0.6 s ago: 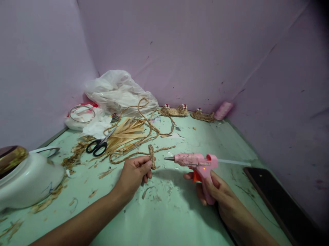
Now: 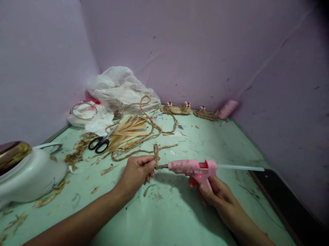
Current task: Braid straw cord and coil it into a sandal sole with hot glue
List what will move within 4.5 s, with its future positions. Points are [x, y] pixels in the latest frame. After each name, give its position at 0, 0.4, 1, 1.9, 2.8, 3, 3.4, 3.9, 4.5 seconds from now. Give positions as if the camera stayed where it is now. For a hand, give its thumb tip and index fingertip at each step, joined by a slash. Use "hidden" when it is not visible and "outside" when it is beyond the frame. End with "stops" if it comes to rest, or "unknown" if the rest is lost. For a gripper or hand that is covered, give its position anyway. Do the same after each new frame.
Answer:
small coiled straw sole piece: [156, 156] [157, 156] [159, 158] [158, 158] [160, 163] [161, 163] [163, 165] [165, 165] [168, 174]
pink hot glue gun: [197, 170] [196, 170] [197, 168] [216, 143] [211, 147] stops
left hand: [160, 162]/[160, 165] [160, 163]/[159, 169] [160, 165]/[160, 167] [160, 164]/[159, 165] [163, 168]/[161, 170] [163, 170]/[161, 172] [164, 171]/[163, 176] [166, 180]/[171, 177] [162, 186]/[173, 181]
right hand: [199, 184]/[191, 186] [198, 184]/[191, 187] [199, 181]/[192, 186] [216, 149]/[212, 156] [171, 173]/[172, 176] [171, 171]/[172, 176] [169, 171]/[171, 177] [169, 172]/[170, 177] [169, 184]/[172, 156]

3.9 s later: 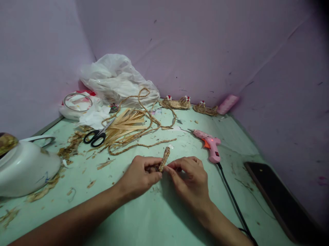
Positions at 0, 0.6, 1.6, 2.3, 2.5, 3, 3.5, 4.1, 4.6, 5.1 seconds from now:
small coiled straw sole piece: [164, 159] [166, 168] [165, 173] [165, 172] [165, 172] [166, 172] [161, 171] [166, 163] [140, 134] [144, 133]
short curved straw scrap: [145, 184] [145, 184] [145, 184] [145, 184] [145, 184] [145, 184] [145, 184] [145, 184] [145, 184] [176, 154]
left hand: [164, 174]/[170, 171] [161, 179]/[171, 175] [156, 179]/[161, 160] [155, 173]/[159, 172] [156, 172]/[158, 173] [156, 173]/[157, 175] [157, 172]/[157, 174] [156, 166]/[154, 168] [136, 141]/[137, 144] [140, 141]/[138, 144]
right hand: [167, 166]/[168, 171] [167, 177]/[171, 151] [178, 176]/[171, 172] [178, 176]/[173, 173] [178, 175]/[173, 173] [178, 179]/[173, 171] [170, 173]/[167, 174] [195, 158]/[189, 160] [188, 164]/[190, 180] [178, 160]/[177, 173]

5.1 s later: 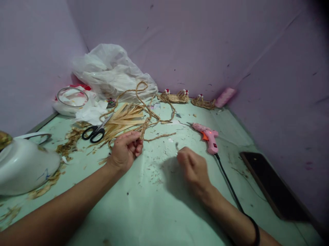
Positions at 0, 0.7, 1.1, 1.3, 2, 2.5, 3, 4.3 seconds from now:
small coiled straw sole piece: [144, 127] [134, 119] [130, 118] [143, 123] [170, 145] [171, 149] hidden [172, 155]
short curved straw scrap: [177, 146] [142, 240] [142, 240] [142, 240] hidden hidden hidden hidden
left hand: [141, 135]/[139, 138] [134, 126]/[133, 128] [130, 123]/[128, 126] [140, 130]/[138, 136] [164, 151]/[168, 153] [169, 149]/[165, 154] [164, 147]/[163, 157] [158, 136]/[149, 144]
right hand: [179, 152]/[178, 164] [139, 157]/[142, 163] unknown

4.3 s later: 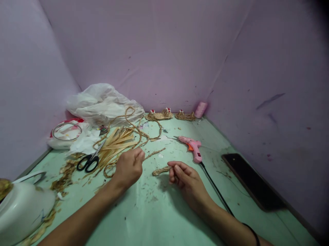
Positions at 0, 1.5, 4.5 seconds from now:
left hand: [146, 156]/[140, 165] [175, 175]/[164, 196] [143, 157]/[143, 157]
right hand: [174, 166]/[170, 168] [170, 175]/[171, 185] unknown

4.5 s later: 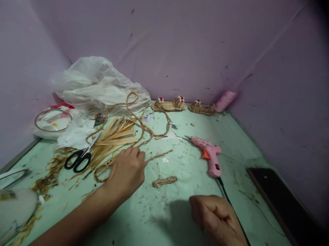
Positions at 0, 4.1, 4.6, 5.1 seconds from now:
small coiled straw sole piece: [164, 182] [161, 171] stops
pink hot glue gun: [209, 150] hidden [203, 189] [206, 186]
left hand: [142, 160]/[143, 160] [161, 178]/[156, 181] [161, 177]/[155, 181] [158, 177]/[154, 181]

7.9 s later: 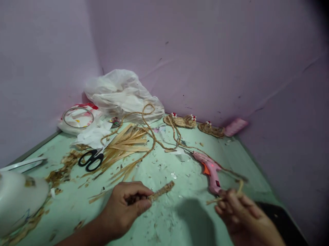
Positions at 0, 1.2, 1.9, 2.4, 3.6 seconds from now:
small coiled straw sole piece: [161, 191] [167, 194] [168, 195] stops
left hand: [149, 199]/[152, 198] [159, 198]/[160, 202] [157, 200]/[160, 204] [160, 203]/[158, 201] [163, 200]/[164, 193]

